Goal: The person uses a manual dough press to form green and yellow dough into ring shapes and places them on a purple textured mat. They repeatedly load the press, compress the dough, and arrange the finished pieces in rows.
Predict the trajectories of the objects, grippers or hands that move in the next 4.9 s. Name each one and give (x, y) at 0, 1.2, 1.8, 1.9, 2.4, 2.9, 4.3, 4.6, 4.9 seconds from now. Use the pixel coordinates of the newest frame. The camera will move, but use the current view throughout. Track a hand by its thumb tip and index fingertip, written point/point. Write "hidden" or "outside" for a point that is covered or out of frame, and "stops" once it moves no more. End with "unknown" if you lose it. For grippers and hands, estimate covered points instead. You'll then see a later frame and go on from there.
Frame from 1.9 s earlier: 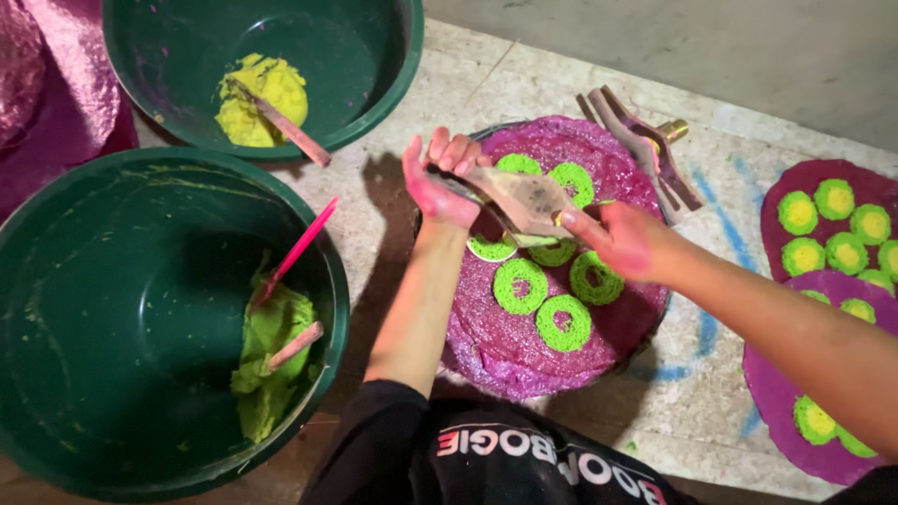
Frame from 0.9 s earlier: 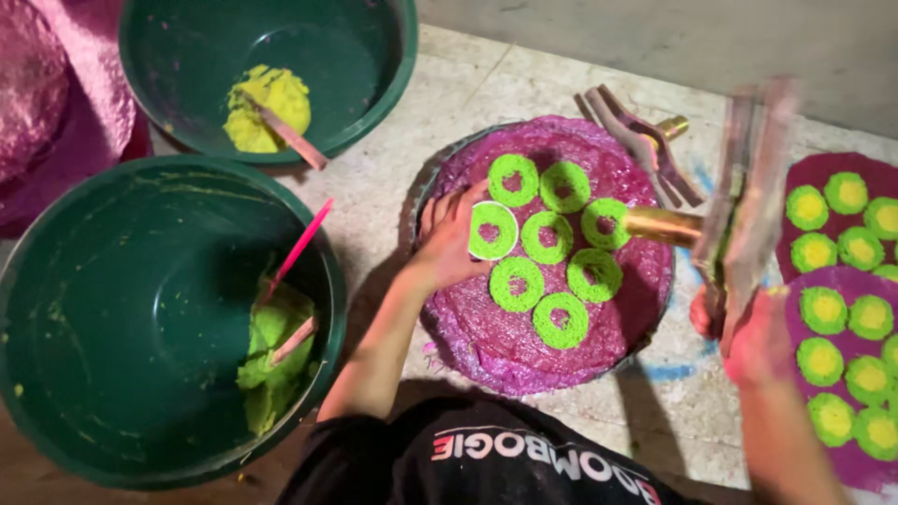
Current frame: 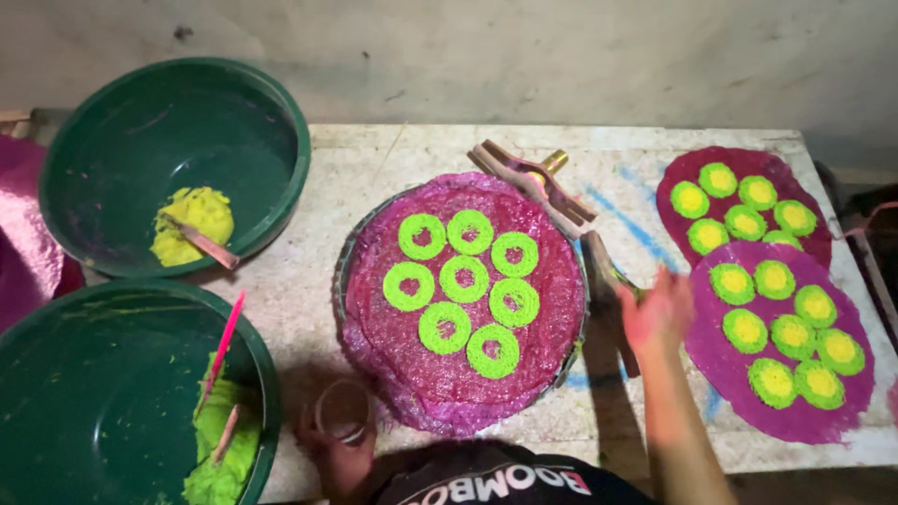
wooden dough press with yellow dough: (535, 182) (495, 276) (472, 261) (475, 249) (442, 238) (458, 194) (496, 232) (469, 221) (373, 344)
left hand: (375, 417)/(306, 401) (351, 217)/(382, 229) (331, 196)/(358, 207) (320, 187)/(347, 193) (304, 186)/(328, 202) (315, 140)/(343, 155) (383, 180)/(401, 198) (317, 176)/(365, 192) (313, 381)/(359, 376)
right hand: (618, 288)/(661, 265) (530, 286)/(532, 321) (500, 273)/(489, 285) (506, 255)/(494, 291) (463, 242)/(471, 267) (484, 200)/(491, 229) (520, 244)/(523, 245) (499, 253)/(481, 247) (428, 379)/(431, 314)

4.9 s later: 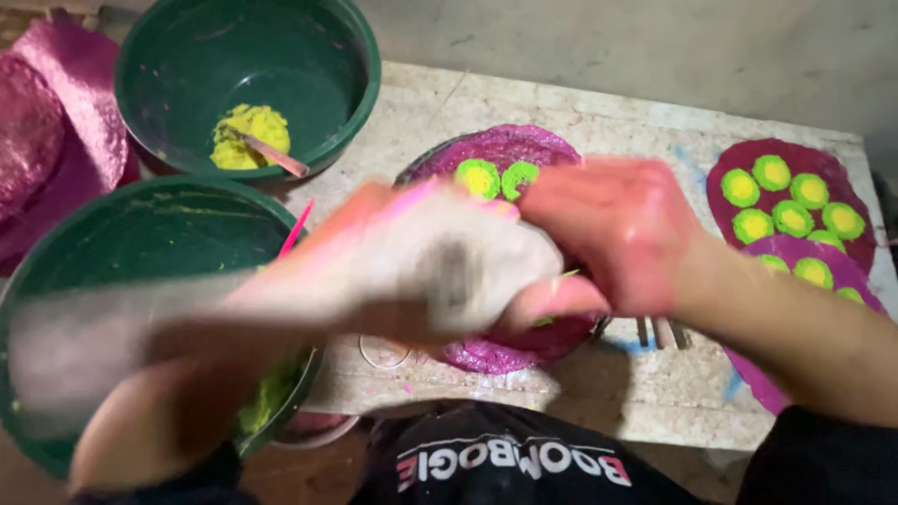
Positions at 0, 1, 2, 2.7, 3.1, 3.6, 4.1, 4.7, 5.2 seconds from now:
wooden dough press with yellow dough: (442, 267) (44, 249) (111, 84) (73, 99) (134, 236) (143, 291) (48, 260) (117, 249) (114, 303)
wooden-handled spatula with yellow dough: (271, 153) (271, 153) (243, 137) (268, 121) (253, 207) (275, 283) (250, 300) (301, 252) (326, 266)
left hand: (426, 262)/(454, 275) outside/(111, 264) (151, 112)/(152, 112) (92, 116)/(64, 73) (160, 253)/(143, 201) (165, 320)/(118, 255) (87, 257)/(18, 226) (149, 264)/(26, 209) (147, 341)/(118, 280)
right hand: (533, 282)/(544, 219) (165, 123)/(120, 102) (268, 164)/(240, 137) (252, 111)/(245, 128) (181, 254)/(160, 240) (201, 329)/(183, 311) (249, 329)/(214, 297) (275, 278)/(248, 255) (239, 328)/(223, 313)

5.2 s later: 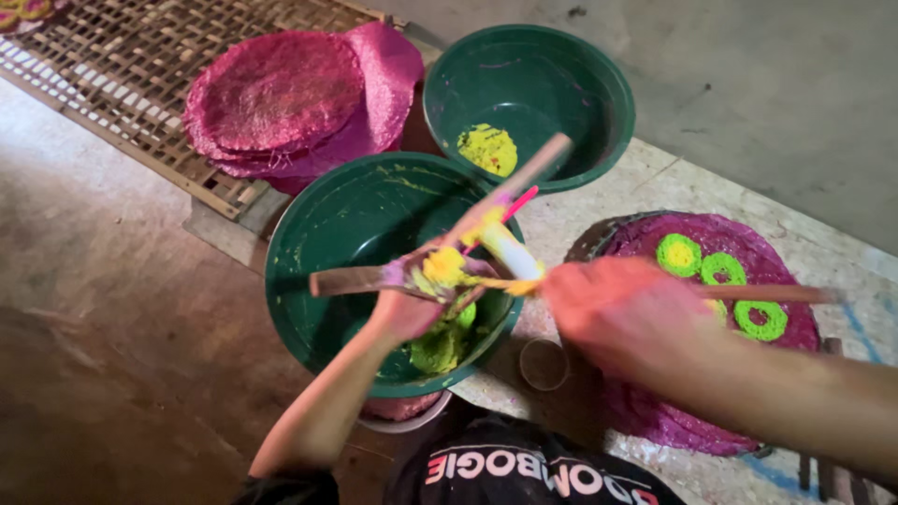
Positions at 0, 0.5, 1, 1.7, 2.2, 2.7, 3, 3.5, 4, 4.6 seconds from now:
wooden dough press with yellow dough: (452, 260) (449, 261) (447, 252) (424, 181) (353, 154) (594, 290) (650, 397) (847, 368) outside (822, 393)
wooden-handled spatula with yellow dough: (631, 290) (603, 288) (599, 288) (501, 244) (514, 162) (532, 172) stops
round magenta mat with dough rings: (709, 325) (709, 325) (709, 325) (709, 325) (709, 325) (709, 325) (709, 325) (709, 325) (737, 305) (789, 302)
round tray stacked with purple mats: (703, 332) (703, 332) (703, 332) (703, 332) (703, 332) (703, 332) (703, 332) (703, 332) (729, 307) (784, 301)
left hand: (464, 298)/(459, 243) (456, 298)/(453, 232) (455, 259)/(446, 218) (450, 197)/(419, 145) (381, 191)/(378, 155) (565, 330)/(562, 295) (628, 388)/(625, 378) (701, 354)/(700, 282) (621, 291)/(619, 253) (739, 287)/(813, 253)
right hand: (583, 317)/(571, 300) (556, 314)/(545, 297) (550, 312)/(543, 296) (509, 256)/(503, 226) (523, 154)/(523, 138) (687, 229)/(643, 177) (718, 428)/(691, 391) (897, 500)/(832, 400) outside (889, 442)/(803, 451)

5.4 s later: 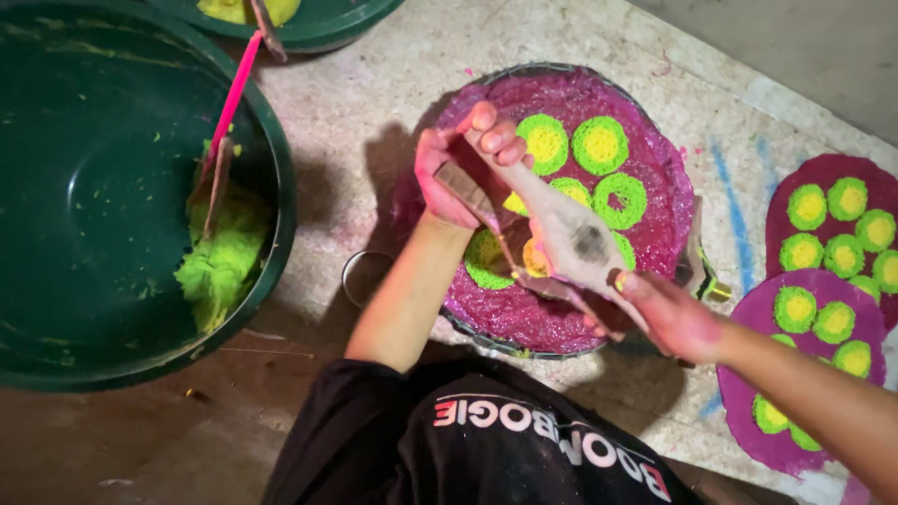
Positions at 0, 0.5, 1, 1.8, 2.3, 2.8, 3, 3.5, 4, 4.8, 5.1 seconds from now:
wooden dough press with yellow dough: (561, 247) (638, 273) (638, 259) (670, 248) (704, 236) (671, 207) (677, 192) (426, 301) (345, 294) (342, 306) (342, 306)
round magenta mat with dough rings: (558, 213) (558, 213) (558, 213) (558, 213) (558, 213) (558, 213) (558, 213) (558, 213) (558, 213) (558, 213) (521, 237)
left hand: (443, 132)/(473, 126) (523, 161)/(567, 144) (542, 127)/(572, 131) (608, 117)/(632, 128) (651, 91)/(682, 99) (607, 76)/(629, 89) (613, 58)/(636, 73) (361, 209)/(353, 147) (328, 206)/(312, 193) (412, 191)/(415, 165) (428, 183)/(418, 153)
right hand: (625, 275)/(586, 297) (705, 304)/(636, 316) (676, 292)/(635, 319) (708, 286)/(665, 310) (744, 269)/(676, 289) (706, 243)/(672, 267) (708, 229)/(679, 246) (552, 324)/(558, 287) (636, 326)/(714, 310) (633, 333)/(655, 315) (611, 242)/(629, 225)

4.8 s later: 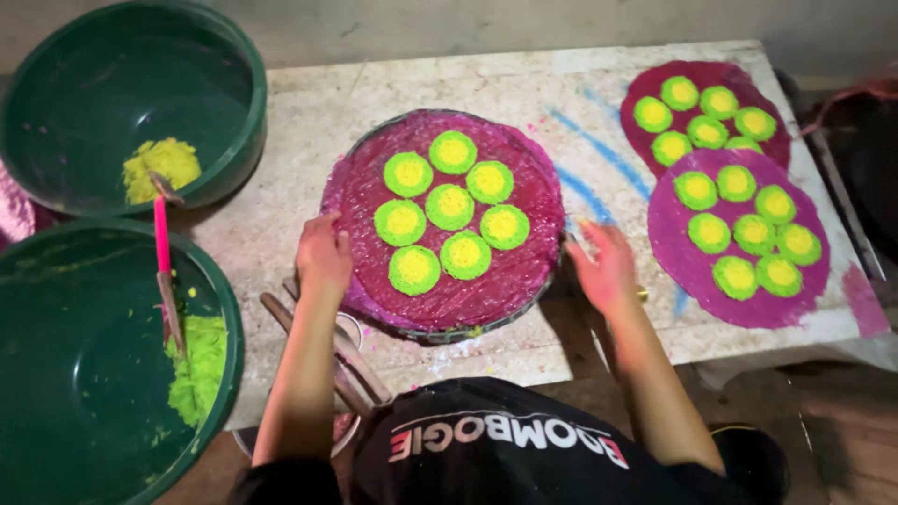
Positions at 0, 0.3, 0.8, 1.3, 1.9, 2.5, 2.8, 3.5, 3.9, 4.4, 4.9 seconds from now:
wooden dough press with yellow dough: (334, 358) (334, 358) (334, 358) (334, 358) (334, 358) (334, 358) (334, 358) (334, 358) (334, 358) (378, 302) (555, 218)
white plastic ring mold: (338, 334) (338, 334) (338, 334) (338, 334) (338, 334) (338, 334) (338, 334) (338, 334) (338, 334) (348, 324) (358, 313)
round magenta mat with dough rings: (449, 222) (445, 226) (443, 217) (446, 221) (465, 218) (491, 186) (600, 123) (639, 113) stops
left hand: (346, 232)/(339, 213) (359, 224)/(340, 206) (349, 210)/(345, 197) (348, 213)/(332, 199) (372, 219)/(350, 202) (419, 155)/(410, 158) (550, 78)/(537, 73) (386, 243)/(368, 225) (372, 363)/(324, 334) (374, 328)/(351, 303) (340, 309)/(330, 312)
right hand: (574, 251)/(582, 228) (525, 196)/(532, 177) (527, 181)/(530, 180) (529, 165)/(532, 160) (552, 165)/(554, 166) (593, 115)/(594, 121) (712, 61)/(717, 65) (639, 250)/(665, 218) (607, 296)/(652, 255) (438, 356)/(412, 336) (536, 296)/(530, 271)

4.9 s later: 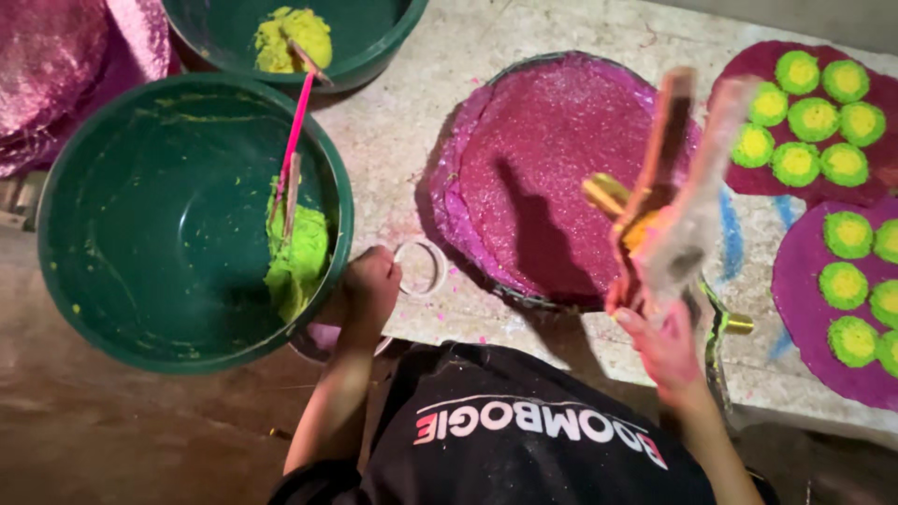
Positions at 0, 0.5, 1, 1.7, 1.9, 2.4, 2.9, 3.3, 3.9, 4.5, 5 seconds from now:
wooden dough press with yellow dough: (665, 236) (621, 208) (538, 170) (529, 161) (509, 170) (613, 165) (733, 198) (534, 344) (233, 345) outside (19, 152)
white plastic ring mold: (417, 268) (502, 206) (502, 201) (502, 201) (502, 201) (504, 201) (520, 154) (515, 151) (515, 151) hidden hidden
pink plastic spatula: (296, 133) (296, 133) (296, 133) (296, 133) (296, 133) (296, 133) (296, 133) (296, 133) (296, 133) (255, 189) (261, 131)
left hand: (401, 259)/(390, 258) (506, 180)/(489, 159) (404, 88)/(438, 102) (406, 84)/(434, 107) (382, 88)/(413, 113) (505, 146)/(506, 121) (527, 188)/(512, 94) (538, 383)/(591, 308) (107, 421)/(151, 373) outside (8, 162)/outside
right hand: (613, 314)/(613, 284) (652, 281)/(600, 263) (591, 174)/(600, 228) (563, 171)/(582, 195) (544, 181)/(553, 198) (670, 178)/(664, 213) (755, 256)/(695, 271) (597, 377)/(605, 309) (298, 372)/(305, 340) (217, 199)/(205, 196) (216, 136)/(205, 136)

